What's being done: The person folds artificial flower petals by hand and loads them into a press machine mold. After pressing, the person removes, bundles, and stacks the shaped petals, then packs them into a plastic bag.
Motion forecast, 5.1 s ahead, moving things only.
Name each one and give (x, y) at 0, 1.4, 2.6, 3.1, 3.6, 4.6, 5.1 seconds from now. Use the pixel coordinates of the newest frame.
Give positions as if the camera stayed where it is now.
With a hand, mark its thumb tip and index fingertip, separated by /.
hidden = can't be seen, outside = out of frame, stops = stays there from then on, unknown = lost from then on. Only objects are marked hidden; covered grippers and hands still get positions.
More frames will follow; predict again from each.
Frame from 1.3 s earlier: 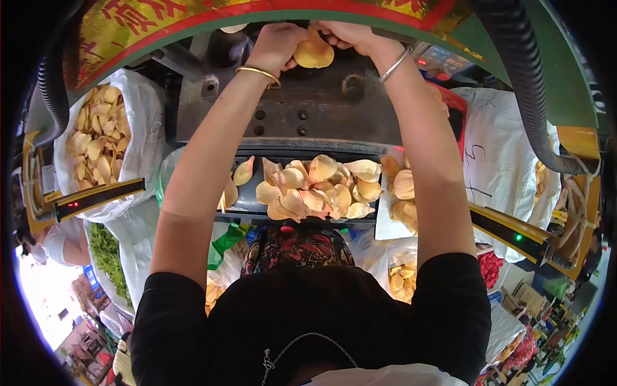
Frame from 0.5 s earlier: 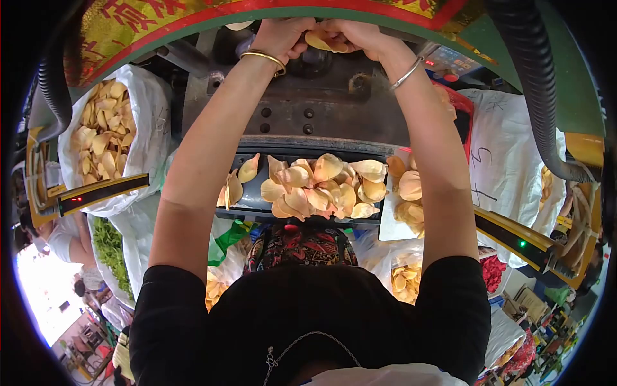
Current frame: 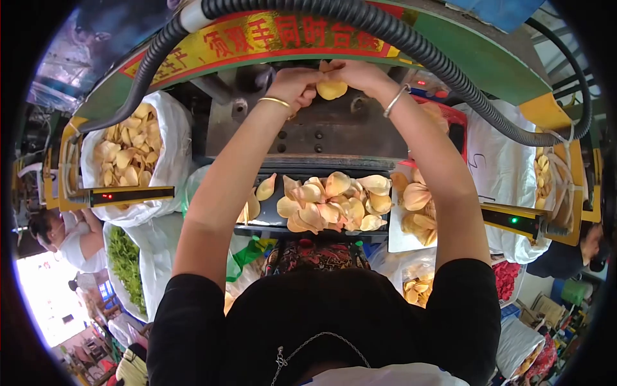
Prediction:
yellow-pink fabric petal: hidden hidden hidden hidden hidden (262, 194) (274, 197)
left hand: (322, 74)/(321, 78) (276, 189)/(270, 185) (252, 90)/(250, 85) (266, 70)/(263, 68) (226, 164)/(223, 160) (259, 191)/(259, 189) (267, 187)/(267, 188)
right hand: (320, 73)/(320, 72) (339, 76)/(339, 62) (289, 50)/(294, 52) (290, 62)/(293, 66) (257, 158)/(258, 151) (268, 187)/(267, 188) (271, 180)/(273, 184)

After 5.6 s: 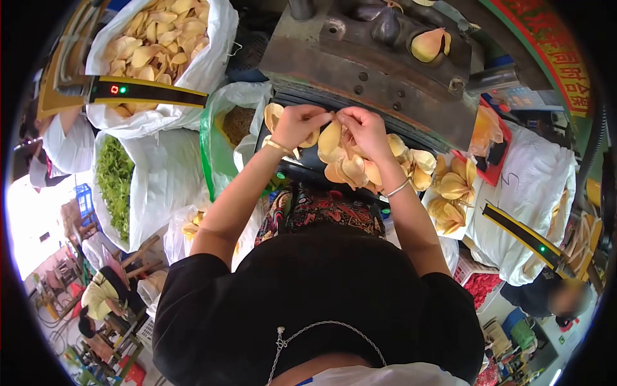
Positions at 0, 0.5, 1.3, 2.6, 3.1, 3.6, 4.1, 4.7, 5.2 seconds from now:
yellow-pink fabric petal: (330, 140) (326, 77) (391, 34) (396, 33) (396, 33) (396, 33) (396, 33) (388, 27) (387, 31)
yellow fabric petal: hidden hidden (361, 11) (314, 67) (340, 10) outside (333, 1) (338, 36) (354, 21)
curled yellow fabric petal: hidden hidden hidden (368, 80) (366, 14) (365, 8) (366, 10) hidden hidden
left hand: (326, 117)/(326, 118) (320, 53)/(325, 54) outside (299, 37)/(305, 35) outside (381, 2)/outside (372, 7)/(375, 3) (387, 14)/(374, 1) (395, 40)/(375, 11)
right hand: (341, 117)/(339, 118) (394, 120)/(391, 118) (394, 10)/(398, 14) (405, 61)/(403, 51) outside (392, 1)/(392, 8) (392, 4)/(395, 7) (392, 45)/(395, 41) (405, 155)/(403, 146)

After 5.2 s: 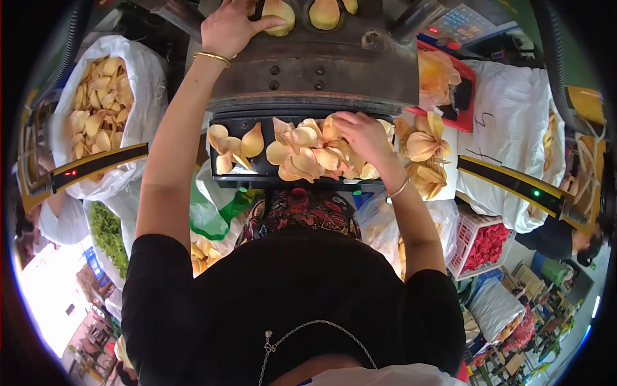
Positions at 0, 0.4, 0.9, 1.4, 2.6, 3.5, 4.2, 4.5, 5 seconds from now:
yellow fabric petal: (242, 23) (250, 6) stops
left hand: (280, 22)/(252, 4) (307, 116)/(313, 106) (331, 120)/(334, 111) (343, 112)/(339, 111) (303, 38)/(302, 31) outside outside outside outside
right hand: (349, 131)/(344, 122) (348, 130)/(344, 123) (351, 126)/(350, 115) (345, 107)/(349, 97) outside outside outside outside (378, 10)/(372, 1)

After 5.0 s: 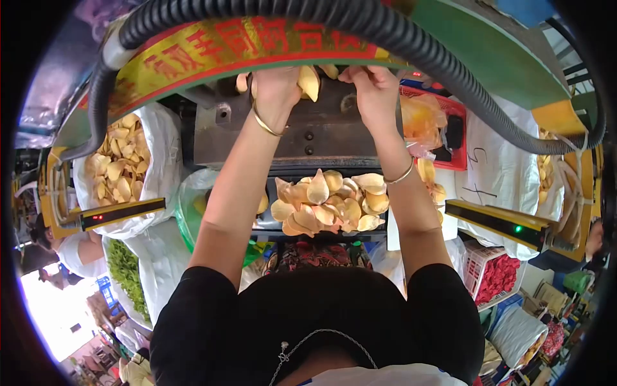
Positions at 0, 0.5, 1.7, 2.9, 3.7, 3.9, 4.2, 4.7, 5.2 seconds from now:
left hand: (289, 60)/(293, 53) (284, 91)/(278, 87) (258, 241)/(245, 244) (438, 194)/(448, 184) (431, 203)/(431, 183) (438, 206)/(431, 186) (359, 225)/(361, 213) (299, 197)/(299, 194) (309, 209)/(314, 207)
right hand: (351, 73)/(344, 64) (292, 36)/(295, 19) (357, 242)/(364, 247) (441, 218)/(448, 214) (423, 232)/(442, 218) (424, 229)/(445, 217) (430, 244)/(453, 235) (317, 190)/(316, 183) (313, 193)/(308, 192)

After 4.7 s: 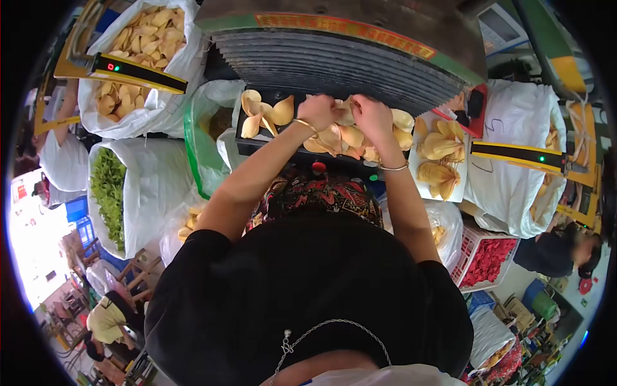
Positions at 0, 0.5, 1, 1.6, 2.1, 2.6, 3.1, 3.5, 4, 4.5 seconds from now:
pale yellow fabric petal: hidden (351, 118) (364, 109) (376, 11) (374, 10) (381, 18) (384, 16) (373, 19) (383, 20) (375, 20)
broad yellow fabric petal: hidden (321, 131) (337, 109) (363, 6) (359, 7) (360, 13) (355, 16) (352, 19) (346, 13) (339, 6)
left hand: (331, 112)/(331, 109) (350, 114)/(354, 115) (367, 85)/(369, 86) outside outside outside/(389, 1) outside outside outside (383, 1)/outside
right hand: (355, 105)/(354, 99) (360, 97)/(354, 95) (377, 86)/(377, 86) outside outside/(373, 3) outside (384, 0)/(384, 0) outside outside outside

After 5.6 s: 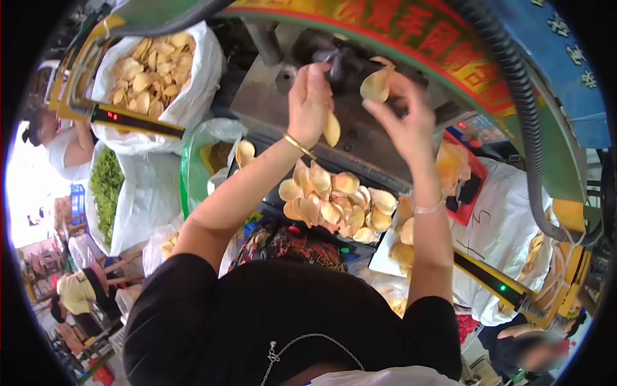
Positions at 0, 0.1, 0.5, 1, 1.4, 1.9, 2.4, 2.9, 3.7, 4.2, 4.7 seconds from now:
broad yellow fabric petal: (331, 128) (332, 139) (314, 133) (322, 68) (323, 67) (321, 69) (322, 70) (325, 69) (322, 72) (328, 74) hidden
left hand: (324, 60)/(336, 64) (316, 80)/(332, 84) (322, 115)/(324, 116) (339, 51)/(337, 48) (335, 50)/(335, 48) (343, 49)/(343, 48) (333, 54)/(326, 53) (337, 52)/(337, 50) (334, 58)/(331, 59) (322, 62)/(319, 62) (316, 58)/(320, 52)
right hand: (372, 100)/(390, 77) (329, 137)/(333, 120) (328, 110)/(329, 111) (340, 43)/(341, 47) (348, 38)/(347, 46) (369, 29)/(358, 36) (345, 33)/(345, 46) (351, 38)/(354, 57) (336, 64)/(338, 72) (338, 73)/(341, 78) (333, 77)/(346, 68)

